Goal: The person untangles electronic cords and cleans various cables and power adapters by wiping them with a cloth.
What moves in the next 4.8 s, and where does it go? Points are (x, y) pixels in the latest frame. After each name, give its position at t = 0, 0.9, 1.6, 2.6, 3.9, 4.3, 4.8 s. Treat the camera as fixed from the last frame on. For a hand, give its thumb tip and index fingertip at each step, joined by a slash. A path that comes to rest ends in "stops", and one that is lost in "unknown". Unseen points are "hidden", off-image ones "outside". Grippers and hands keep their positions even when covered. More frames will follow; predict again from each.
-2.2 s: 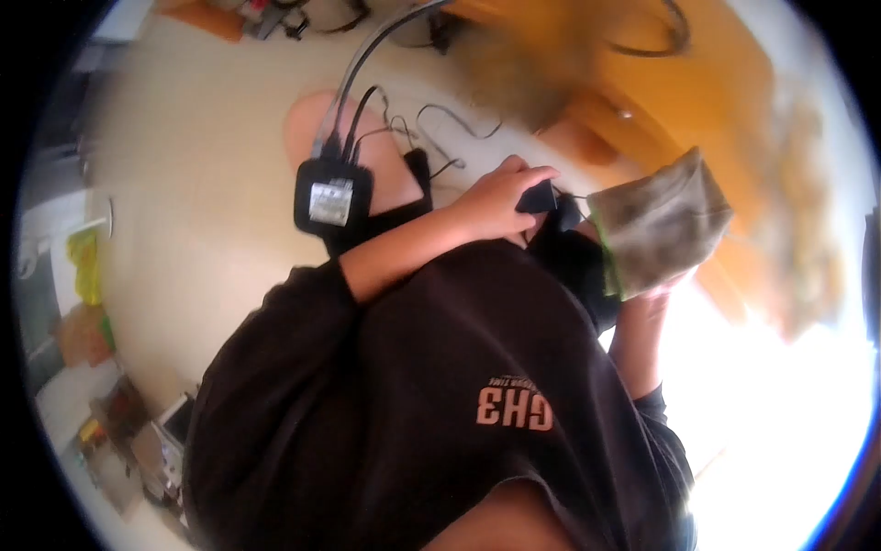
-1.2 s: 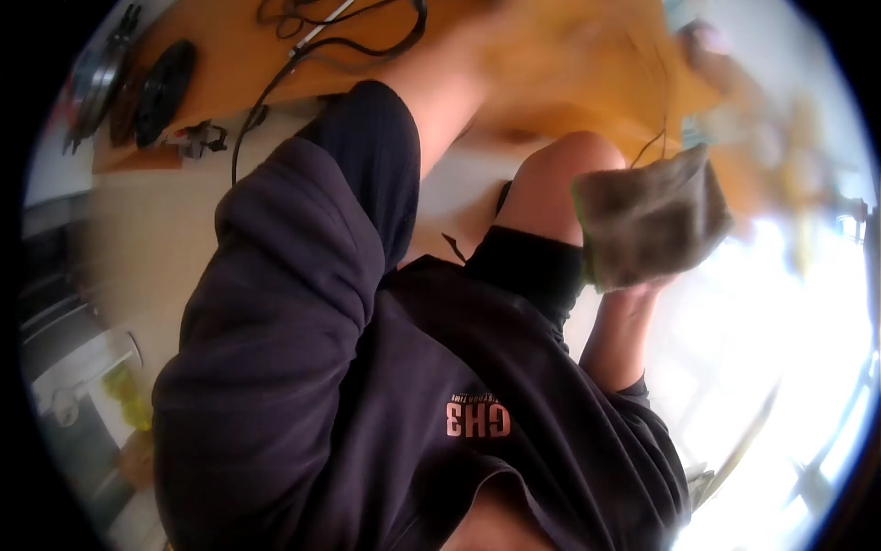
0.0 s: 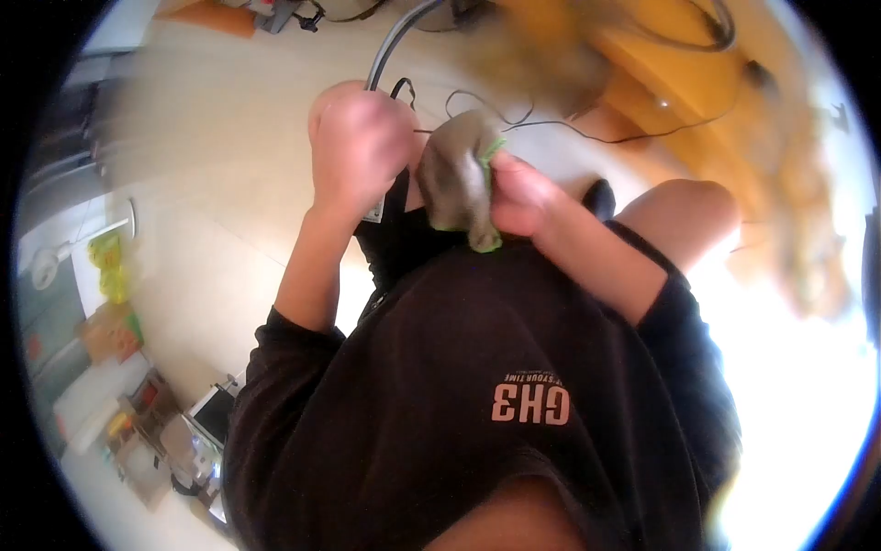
grey cloth with green trim: (458, 176) (537, 118) (721, 165) (742, 172) (764, 193) (745, 183) (757, 183)
thin black adapter cord: (530, 124) (459, 119) (592, 136) (649, 174) (682, 225) (694, 188) (696, 192)
left hand: (404, 139)/(403, 127) (407, 140)/(404, 136) (448, 156)/(448, 149) (497, 229)/(483, 233) (580, 209)/(586, 208) (662, 199)/(667, 173) (626, 219)/(601, 222)
right hand: (478, 137)/(441, 151) (567, 92)/(543, 84) (736, 146)/(711, 135) (754, 160)/(738, 147) (784, 187)/(778, 170) (758, 178)/(745, 158) (779, 170)/(771, 160)

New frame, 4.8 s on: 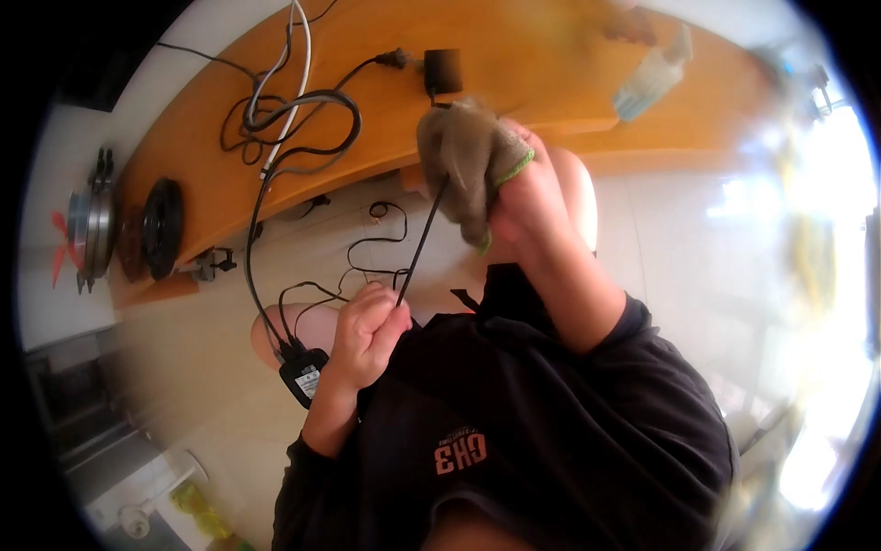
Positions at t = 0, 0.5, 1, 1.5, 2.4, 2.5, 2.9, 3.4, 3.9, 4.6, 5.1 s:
grey cloth with green trim: (468, 163) (429, 228) (474, 169) (427, 257) (413, 212) (419, 208) (403, 249) (379, 260) (406, 228) (416, 282) (383, 289)
thin black adapter cord: (420, 245) (429, 285) (419, 260) (373, 241) (386, 268) (389, 264) (368, 257) (378, 287) (367, 284) (336, 279) (359, 279)
left hand: (406, 309)/(397, 324) (412, 278)/(425, 267) (388, 335)/(387, 343) (371, 262)/(342, 230) (383, 294)/(393, 283) (381, 300)/(396, 298) (387, 268)/(403, 270) (391, 291)/(398, 303) (358, 323)/(382, 347) (320, 331)/(366, 342) (365, 316)/(396, 332)
right hand: (475, 122)/(459, 126) (424, 206)/(410, 207) (476, 138)/(455, 139) (418, 228)/(407, 231) (413, 177)/(404, 178) (418, 172)/(407, 172) (406, 232)/(388, 237) (377, 233)/(370, 242) (391, 188)/(379, 202) (429, 223)/(386, 242) (386, 281)/(368, 303)

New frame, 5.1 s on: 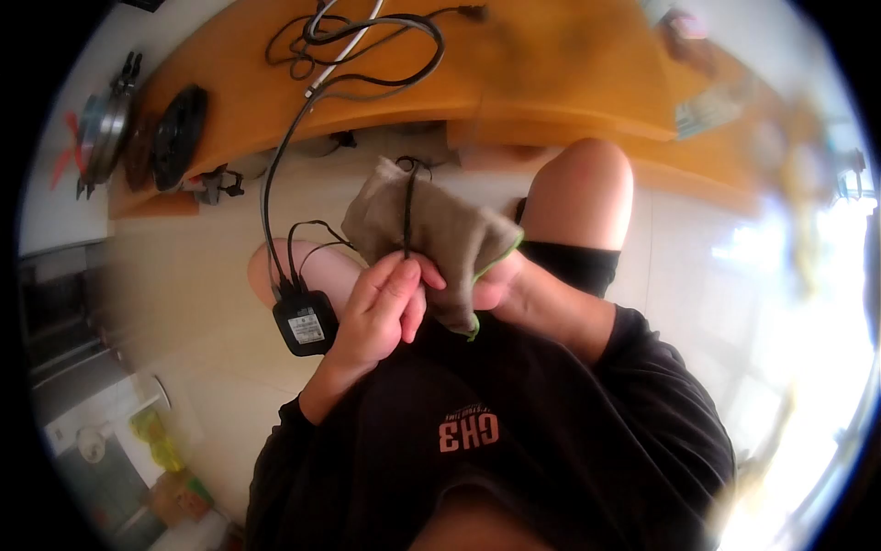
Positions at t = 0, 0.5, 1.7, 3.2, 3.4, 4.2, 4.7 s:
grey cloth with green trim: (438, 234) (454, 187) (504, 163) (425, 189) (447, 188) (463, 204) (473, 195)
black power adapter: hidden hidden (563, 101) (390, 175) (406, 172) (418, 206) (396, 170)
thin black adapter cord: (409, 218) (407, 241) (457, 227) (313, 250) (426, 240) (411, 267) (434, 254)
left hand: (405, 260)/(432, 286) (390, 282)/(403, 317) (435, 246)/(449, 244) (367, 174)/(385, 140) (352, 169)/(388, 141) (389, 172)/(421, 175) (361, 166)/(402, 154)
right hand: (443, 225)/(416, 246) (460, 130)/(437, 137) (510, 122)/(480, 123) (428, 168)/(413, 146) (448, 156)/(427, 145) (452, 172)/(432, 152) (481, 166)/(460, 163)

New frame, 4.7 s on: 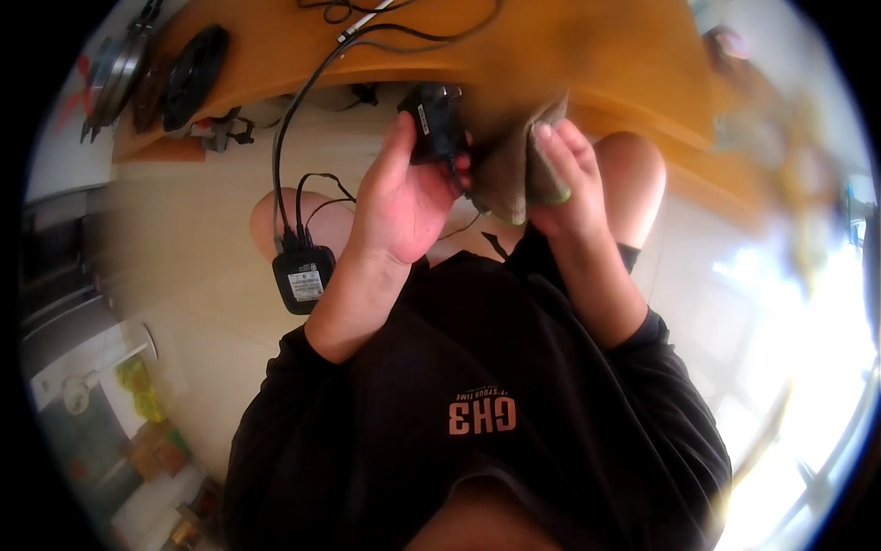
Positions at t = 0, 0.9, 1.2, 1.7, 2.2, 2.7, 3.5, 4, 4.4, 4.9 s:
grey cloth with green trim: (518, 163) (450, 194) (489, 163) (468, 142) (458, 152) (475, 141) (518, 169) (528, 155) (511, 166) (463, 153)
black power adapter: (435, 124) (407, 120) (423, 128) (440, 152) (430, 162) (453, 158) (480, 171) (474, 168) (451, 142) (448, 169)
thin black adapter cord: (464, 220) (422, 204) (427, 207) (440, 233) (440, 234) (473, 222) (465, 221) (463, 217) (465, 217) (468, 226)
left hand: (397, 115)/(444, 108) (370, 114)/(414, 112) (391, 122)/(432, 117) (424, 141)/(462, 142) (432, 143)/(465, 143) (433, 141)/(460, 141) (453, 146)/(474, 149) (443, 139)/(471, 128) (421, 126)/(456, 110) (436, 137)/(460, 114)
right hand: (531, 135)/(509, 127) (474, 187)/(454, 155) (503, 148)/(482, 122) (463, 131)/(476, 81) (452, 161)/(458, 121) (476, 140)/(473, 121) (513, 114)/(499, 105) (557, 113)/(542, 103) (536, 150)/(532, 126) (472, 138)/(470, 121)

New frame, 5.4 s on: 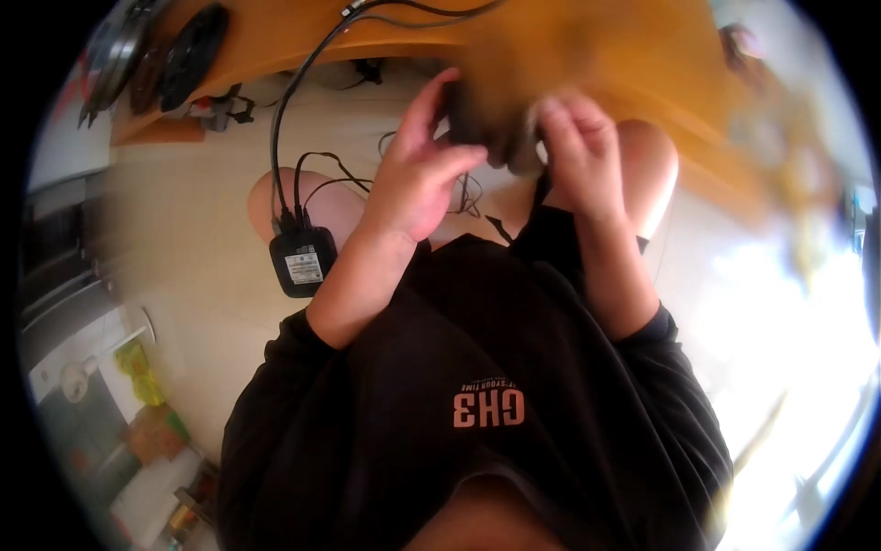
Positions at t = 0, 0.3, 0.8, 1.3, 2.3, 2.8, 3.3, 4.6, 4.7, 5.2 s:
grey cloth with green trim: (516, 135) (470, 152) (511, 141) (504, 145) (533, 134) (558, 145) (471, 144) (453, 121) (432, 124) (418, 157)
black power adapter: (468, 117) (449, 144) (465, 132) (461, 136) (468, 145) (454, 140) (460, 171) (432, 138) (421, 140) (423, 123)
thin black adapter cord: (468, 200) (467, 205) (464, 203) (468, 203) (469, 208) (467, 206) (335, 182) (453, 219) (445, 213) (439, 215)
left hand: (471, 130)/(461, 77) (494, 152)/(478, 85) (473, 155)/(468, 96) (472, 161)/(463, 103) (486, 180)/(468, 108) (481, 166)/(448, 111) (481, 181)/(466, 132) (395, 114)/(432, 99) (389, 108)/(423, 95) (379, 110)/(413, 95)
right hand: (538, 105)/(522, 89) (477, 131)/(479, 106) (535, 108)/(526, 90) (511, 119)/(515, 100) (573, 97)/(564, 83) (616, 114)/(596, 90) (479, 149)/(475, 130) (475, 136)/(465, 105) (461, 162)/(437, 124) (456, 178)/(424, 156)

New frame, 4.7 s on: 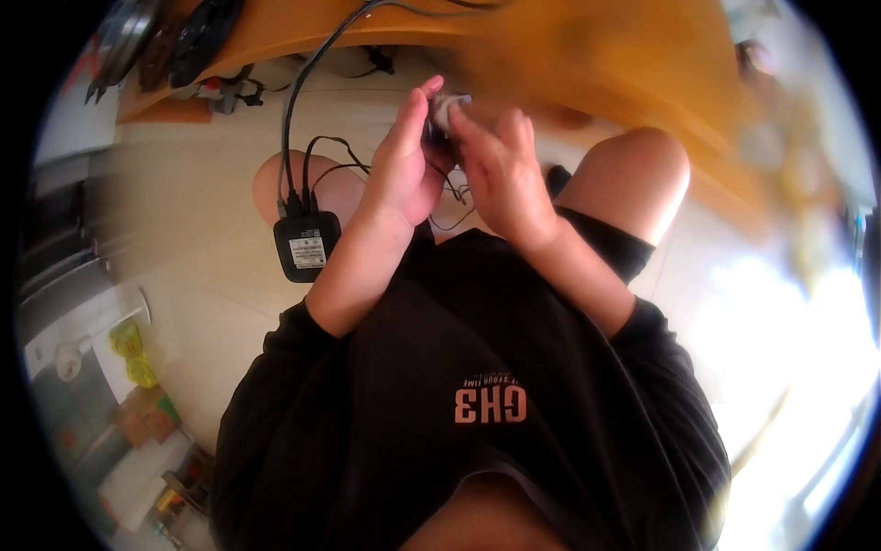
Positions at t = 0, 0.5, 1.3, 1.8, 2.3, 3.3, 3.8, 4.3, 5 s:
grey cloth with green trim: (452, 113) (435, 144) (468, 169) (495, 211) (623, 184) hidden hidden (537, 159) (374, 157)
black power adapter: (438, 128) (441, 111) (429, 120) (442, 133) (644, 107) hidden hidden hidden hidden
thin black adapter cord: (456, 204) (449, 206) (454, 194) (452, 188) (555, 177) (496, 157) (434, 165) stops
left hand: (408, 94)/(442, 84) (397, 95)/(432, 83) (397, 115)/(439, 104) (435, 133)/(435, 122) (523, 220)/(536, 184) (422, 185)/(426, 159) (286, 202)/(263, 182) (299, 188)/(291, 183) (306, 187)/(297, 187)
right hand: (477, 153)/(457, 113) (472, 168)/(441, 144) (482, 170)/(456, 142) (490, 164)/(488, 130) (662, 117)/(653, 93) (706, 11)/(696, 22) (825, 98)/(780, 50) (632, 90)/(555, 92) (421, 90)/(374, 100)

